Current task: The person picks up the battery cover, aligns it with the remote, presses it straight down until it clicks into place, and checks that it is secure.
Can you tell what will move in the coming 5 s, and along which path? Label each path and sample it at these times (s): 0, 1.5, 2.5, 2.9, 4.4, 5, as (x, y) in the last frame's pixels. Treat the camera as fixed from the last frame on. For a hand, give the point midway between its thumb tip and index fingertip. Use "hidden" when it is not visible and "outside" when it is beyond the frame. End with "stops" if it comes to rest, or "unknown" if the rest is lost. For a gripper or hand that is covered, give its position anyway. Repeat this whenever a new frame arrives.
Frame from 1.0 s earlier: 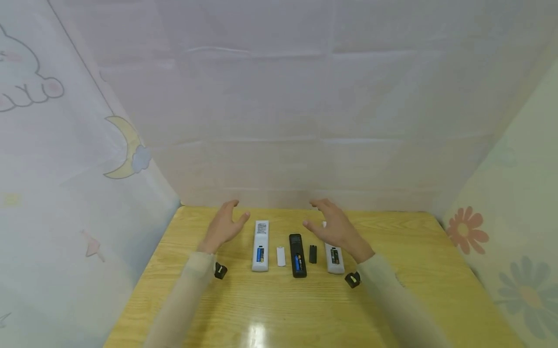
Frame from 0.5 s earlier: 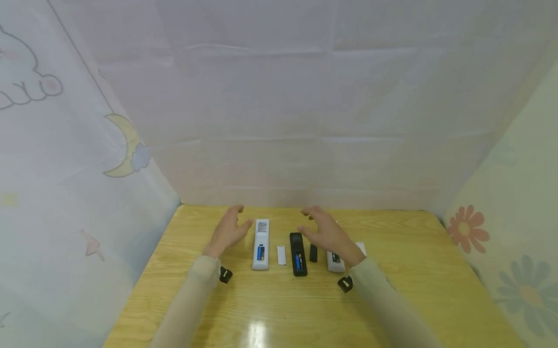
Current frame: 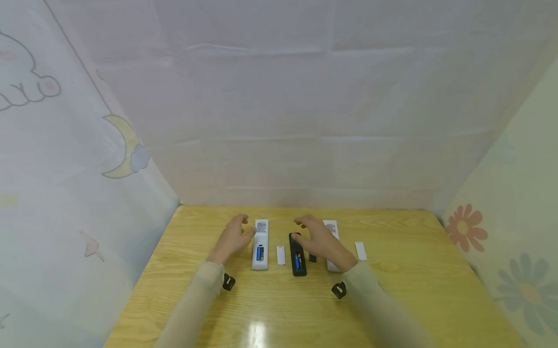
left hand: (257, 223) (266, 244) (266, 243) (266, 243) (265, 240) (264, 238)
right hand: (299, 229) (284, 248) (282, 254) (281, 255) (282, 250) (284, 247)

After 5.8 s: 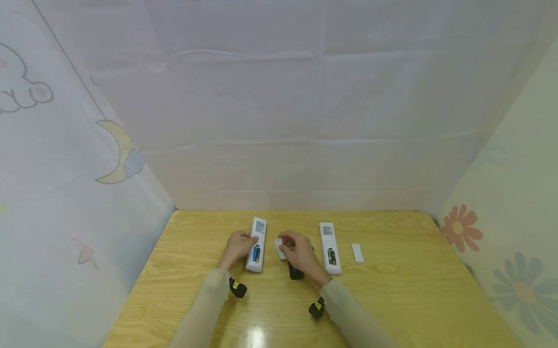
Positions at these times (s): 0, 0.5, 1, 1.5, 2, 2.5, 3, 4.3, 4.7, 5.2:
white remote control: (256, 245) (259, 242) (260, 241) (262, 241) (263, 241) (265, 240) stops
white battery cover: (280, 249) (278, 247) (279, 245) (277, 245) (275, 244) (273, 244) (272, 243) (269, 249) stops
left hand: (260, 238) (261, 235) (260, 232) (263, 232) (264, 232) stops

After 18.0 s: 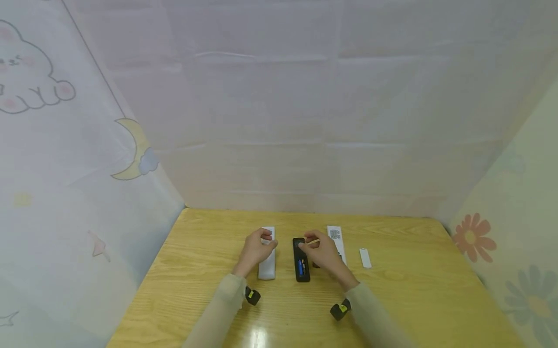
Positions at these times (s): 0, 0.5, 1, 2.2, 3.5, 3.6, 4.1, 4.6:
left hand: (280, 239) (285, 242) (294, 247) (305, 259) (305, 256) stops
right hand: (307, 241) (317, 241) (320, 243) (319, 255) (320, 250) (320, 250) stops

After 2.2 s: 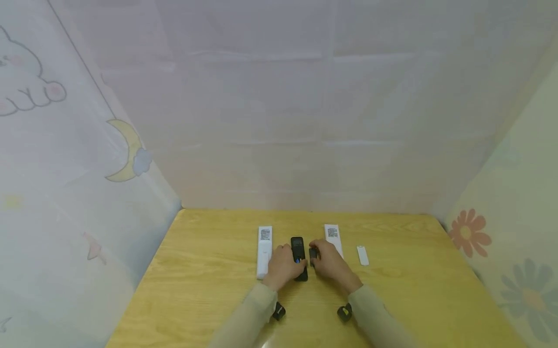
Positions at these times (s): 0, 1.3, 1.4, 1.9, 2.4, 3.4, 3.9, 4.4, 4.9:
black remote control: (299, 258) (300, 258) (299, 258) (300, 257) (299, 255) (298, 247) stops
black battery cover: (313, 255) (314, 252) (314, 252) (315, 251) (314, 250) (314, 242) (312, 242) stops
left hand: (303, 257) (303, 255) (303, 255) (305, 256) (304, 252) (300, 242) stops
right hand: (317, 254) (318, 249) (318, 248) (319, 247) (319, 244) (321, 235) (318, 235) stops

